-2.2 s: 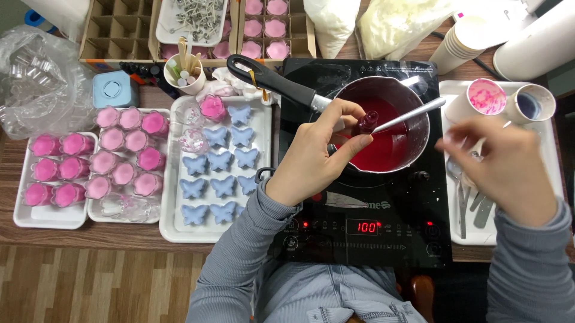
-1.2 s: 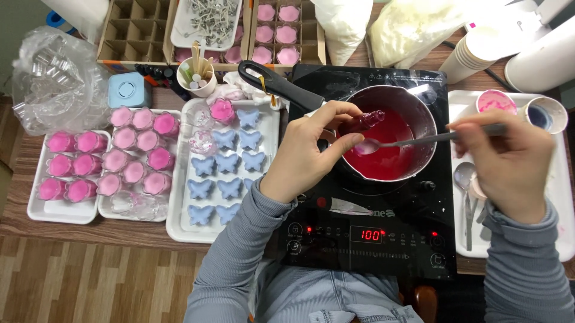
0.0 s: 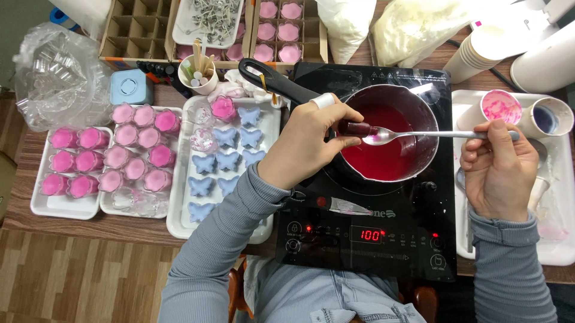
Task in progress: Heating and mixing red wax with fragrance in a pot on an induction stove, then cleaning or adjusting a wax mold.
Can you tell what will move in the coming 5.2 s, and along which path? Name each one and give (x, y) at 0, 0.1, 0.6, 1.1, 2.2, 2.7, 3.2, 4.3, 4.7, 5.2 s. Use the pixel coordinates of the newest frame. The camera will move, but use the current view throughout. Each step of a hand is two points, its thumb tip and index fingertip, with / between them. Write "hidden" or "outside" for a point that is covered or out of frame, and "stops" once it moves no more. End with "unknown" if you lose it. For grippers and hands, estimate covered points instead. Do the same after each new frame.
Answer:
left hand: (360, 141)/(361, 120) (362, 141)/(361, 122) (363, 136)/(359, 117) (364, 139)/(360, 119) (374, 143)/(362, 125) (369, 138)/(362, 121) (368, 137)/(362, 120) (369, 135)/(364, 120) stops

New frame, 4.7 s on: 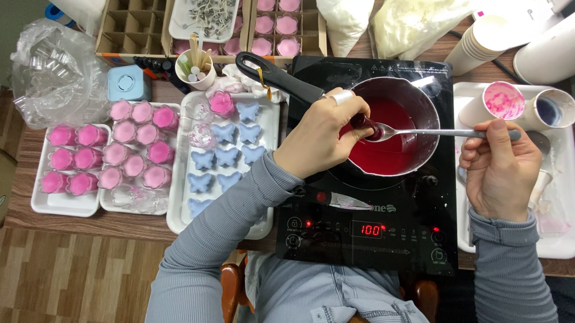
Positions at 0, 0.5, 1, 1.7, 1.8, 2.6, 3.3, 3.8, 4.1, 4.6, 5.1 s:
long metal spoon: (440, 132) (440, 132) (441, 131) (461, 125) (471, 125) (401, 159) (398, 167) (403, 124) (414, 145) (419, 136) (446, 122)
left hand: (369, 131)/(364, 117) (373, 133)/(368, 115) (367, 131)/(360, 114) (360, 136)/(341, 125) (358, 136)/(342, 126) (357, 141)/(350, 107) (357, 137)/(348, 100) stops
right hand: (500, 125)/(482, 138) (500, 126)/(482, 138) (501, 125)/(483, 137) (523, 118)/(504, 132) (531, 128)/(511, 137) (420, 173)/(418, 162) (420, 191)/(415, 177) (422, 133)/(420, 127) (446, 136)/(439, 137) (455, 114)/(444, 125) (514, 99)/(493, 114)

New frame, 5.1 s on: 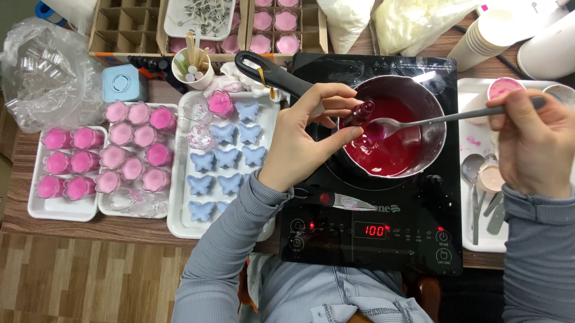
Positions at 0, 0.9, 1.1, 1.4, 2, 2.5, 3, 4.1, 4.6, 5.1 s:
long metal spoon: (452, 118) (432, 151) (425, 123) (402, 158) (420, 110) (419, 116) (407, 120) stops
small dark red bottle: (358, 115) (361, 115) (364, 115) (364, 115) (368, 116) (372, 122) (382, 127) (364, 130) stops
small black bottle cap: (434, 179) (434, 179) (434, 179) (434, 179) (434, 179) (434, 179) (434, 174) (448, 163) (424, 134) (424, 131)
left hand: (358, 132)/(349, 93) (361, 134)/(354, 97) (364, 135)/(357, 98) (364, 134)/(357, 97) (369, 137)/(362, 100) (372, 142)/(366, 105) (382, 147)/(377, 107) (362, 140)/(362, 121) (359, 133)/(363, 117) (363, 135)/(364, 120)
right hand: (517, 92)/(497, 108) (459, 147)/(459, 147) (445, 133)/(447, 128) (422, 183)/(410, 170) (453, 97)/(455, 91) (466, 107)/(468, 105) (427, 177)/(432, 165) (446, 175)/(447, 156) (423, 141)/(426, 120) (423, 139)/(426, 119)

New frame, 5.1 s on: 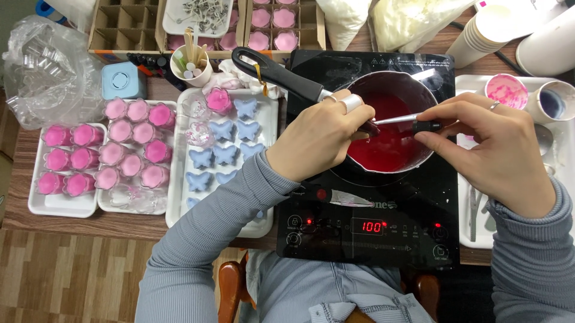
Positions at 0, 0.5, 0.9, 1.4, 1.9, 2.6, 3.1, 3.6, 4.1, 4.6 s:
small dark red bottle: (367, 127) (367, 114) (376, 123) (374, 128) (370, 121) (365, 122) (369, 120) (237, 101) (148, 80) hidden
small black bottle cap: (427, 127) (436, 119) (422, 114) (408, 124) (399, 121) (385, 128) (375, 121) (165, 99) hidden hidden
left hand: (365, 133)/(366, 118) (365, 126)/(360, 108) (374, 140)/(351, 126) (377, 143)/(366, 126) (373, 132)/(374, 108) (373, 131)/(368, 112) (377, 131)/(371, 106) (264, 121)/(226, 81) (217, 138)/(173, 114) (204, 129)/(161, 112)
right hand: (423, 138)/(426, 118) (430, 130)/(432, 107) (416, 129)/(419, 102) (411, 130)/(406, 113) (397, 130)/(397, 108) (383, 136)/(386, 105) (378, 125)/(380, 102) (247, 91)/(245, 64) (154, 80)/(143, 75) (177, 84)/(179, 87)

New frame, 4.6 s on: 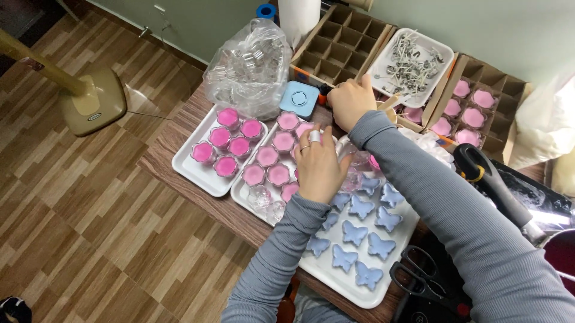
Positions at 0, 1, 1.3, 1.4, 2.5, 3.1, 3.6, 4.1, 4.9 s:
long metal spoon: outside outside outside outside outside (567, 274) (574, 294) outside outside
black-handled saucepan: (574, 261) (574, 261) (553, 254) (560, 256) (564, 259) stops
left hand: (351, 158)/(327, 127) (486, 197)/(529, 174) (463, 198)/(492, 171) (464, 200)/(487, 178) (468, 221)/(474, 196) stops
right hand: (339, 106)/(338, 109) outside outside outside outside outside outside outside outside

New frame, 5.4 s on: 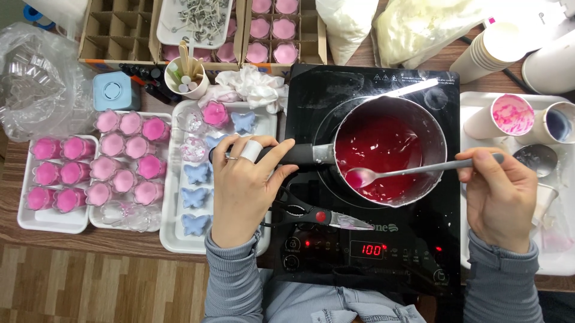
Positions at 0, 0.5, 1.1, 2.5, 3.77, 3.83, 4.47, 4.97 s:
long metal spoon: (422, 169) (437, 144) (421, 175) (422, 151) (433, 188) (444, 179) (403, 190) (438, 141)
right hand: (481, 159)/(464, 161) (472, 148)/(463, 149) (475, 163)/(461, 167) (465, 149)/(453, 152) (467, 187)/(462, 185) (475, 177)/(470, 178) (437, 192)/(430, 187) (460, 141)/(458, 141)

